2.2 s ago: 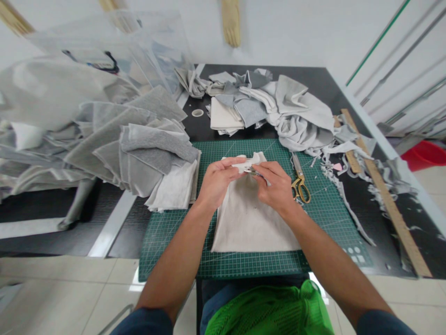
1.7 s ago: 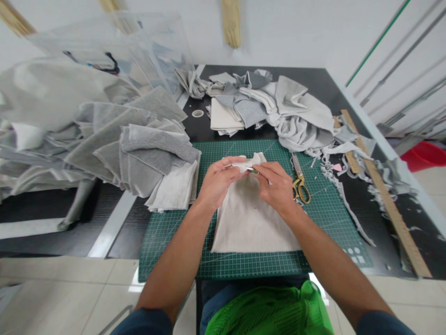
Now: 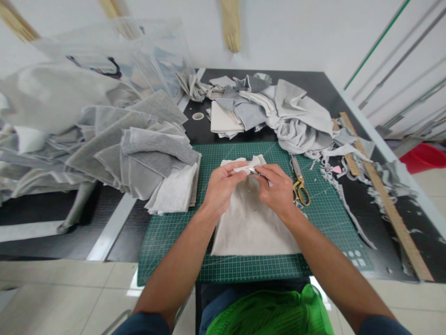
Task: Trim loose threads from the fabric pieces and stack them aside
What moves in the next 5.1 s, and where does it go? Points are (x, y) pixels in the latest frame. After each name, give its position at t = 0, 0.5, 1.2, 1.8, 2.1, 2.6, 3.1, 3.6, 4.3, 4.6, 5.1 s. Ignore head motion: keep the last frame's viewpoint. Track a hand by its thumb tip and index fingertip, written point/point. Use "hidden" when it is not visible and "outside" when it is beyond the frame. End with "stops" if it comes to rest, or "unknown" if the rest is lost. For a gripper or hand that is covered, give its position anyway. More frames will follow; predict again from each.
small dark thread snips: (259, 174) (272, 167) (260, 173) (258, 171) (259, 171) (275, 170) (272, 175) (279, 172) (278, 176) (281, 171) (279, 170)
left hand: (249, 174)/(248, 164) (250, 173)/(250, 165) (246, 170)/(248, 161) (246, 171)/(249, 161) (246, 172)/(249, 161) (249, 171)/(248, 170) (251, 176)/(250, 170) (242, 173)/(240, 167) (244, 168)/(236, 164) (245, 171)/(237, 163) (221, 163)/(222, 161)
right hand: (260, 175)/(253, 169) (266, 169)/(265, 160) (259, 177)/(254, 164) (260, 174)/(253, 165) (262, 174)/(253, 165) (262, 168)/(266, 162) (257, 169)/(255, 173) (270, 161)/(264, 169) (265, 165)/(267, 179) (268, 161)/(270, 172) (269, 162)/(273, 172)

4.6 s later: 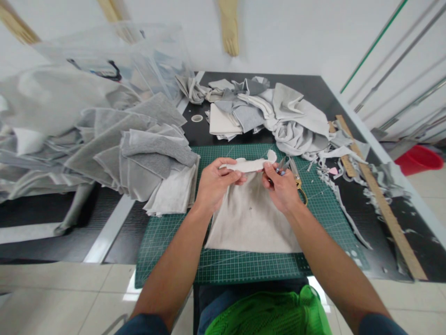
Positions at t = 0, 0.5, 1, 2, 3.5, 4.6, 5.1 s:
small dark thread snips: (278, 172) (276, 171) (271, 172) (260, 177) (262, 178) (265, 178) (274, 176)
left hand: (243, 172)/(235, 164) (220, 164)/(220, 163) unknown
right hand: (265, 163)/(267, 174) (266, 164)/(270, 174) (257, 169)/(259, 175) (256, 181)/(252, 172) (259, 181)/(256, 174) (263, 180)/(259, 174) (266, 178)/(269, 168)

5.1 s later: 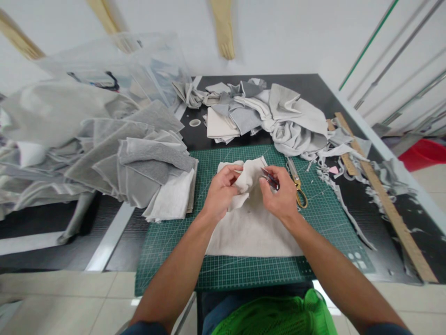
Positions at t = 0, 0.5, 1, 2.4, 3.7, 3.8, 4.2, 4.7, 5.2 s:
small dark thread snips: (270, 179) (264, 182) (275, 184) (280, 181) (266, 183) (269, 181) (259, 179) (264, 178) (255, 183)
left hand: (243, 192)/(244, 171) (249, 177)/(249, 182) (247, 189)/(253, 181) (245, 178)/(246, 178) (248, 182)/(241, 171) (247, 181)/(241, 171) (245, 177)/(243, 172) (246, 184)/(242, 172) (250, 185)/(242, 170)
right hand: (262, 181)/(265, 170) (256, 186)/(255, 174) (259, 183)/(256, 185) (264, 177)/(269, 188) (257, 186)/(261, 175) (259, 185)/(262, 173) (258, 184)/(254, 174) (262, 182)/(259, 170) (255, 188)/(250, 177)

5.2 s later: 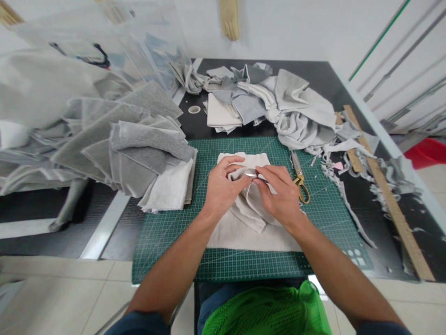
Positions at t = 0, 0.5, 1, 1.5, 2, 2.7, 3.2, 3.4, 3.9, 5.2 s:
small dark thread snips: (259, 176) (261, 173) (260, 173) (260, 175) (261, 174) (260, 175) (260, 176) (261, 175) (259, 177) (267, 180)

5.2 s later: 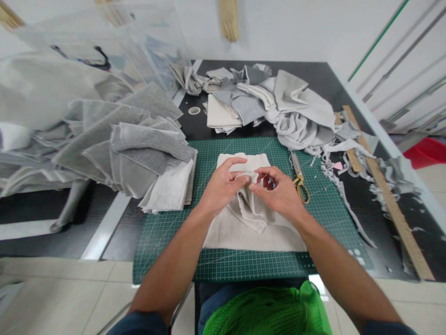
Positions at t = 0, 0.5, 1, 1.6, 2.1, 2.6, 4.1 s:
small dark thread snips: (267, 181) (285, 175) (281, 179) (269, 172) (263, 174) stops
left hand: (254, 178)/(247, 163) (243, 184)/(247, 180) (245, 171)/(239, 175) (250, 177)/(245, 164) (248, 176)/(245, 163) (249, 178)/(246, 164) (248, 179)/(246, 163)
right hand: (253, 185)/(256, 174) (271, 168)/(269, 174) (263, 175)/(263, 181) (268, 179)/(264, 164) (264, 179)/(257, 167) (265, 179)/(257, 171) (264, 179)/(257, 174)

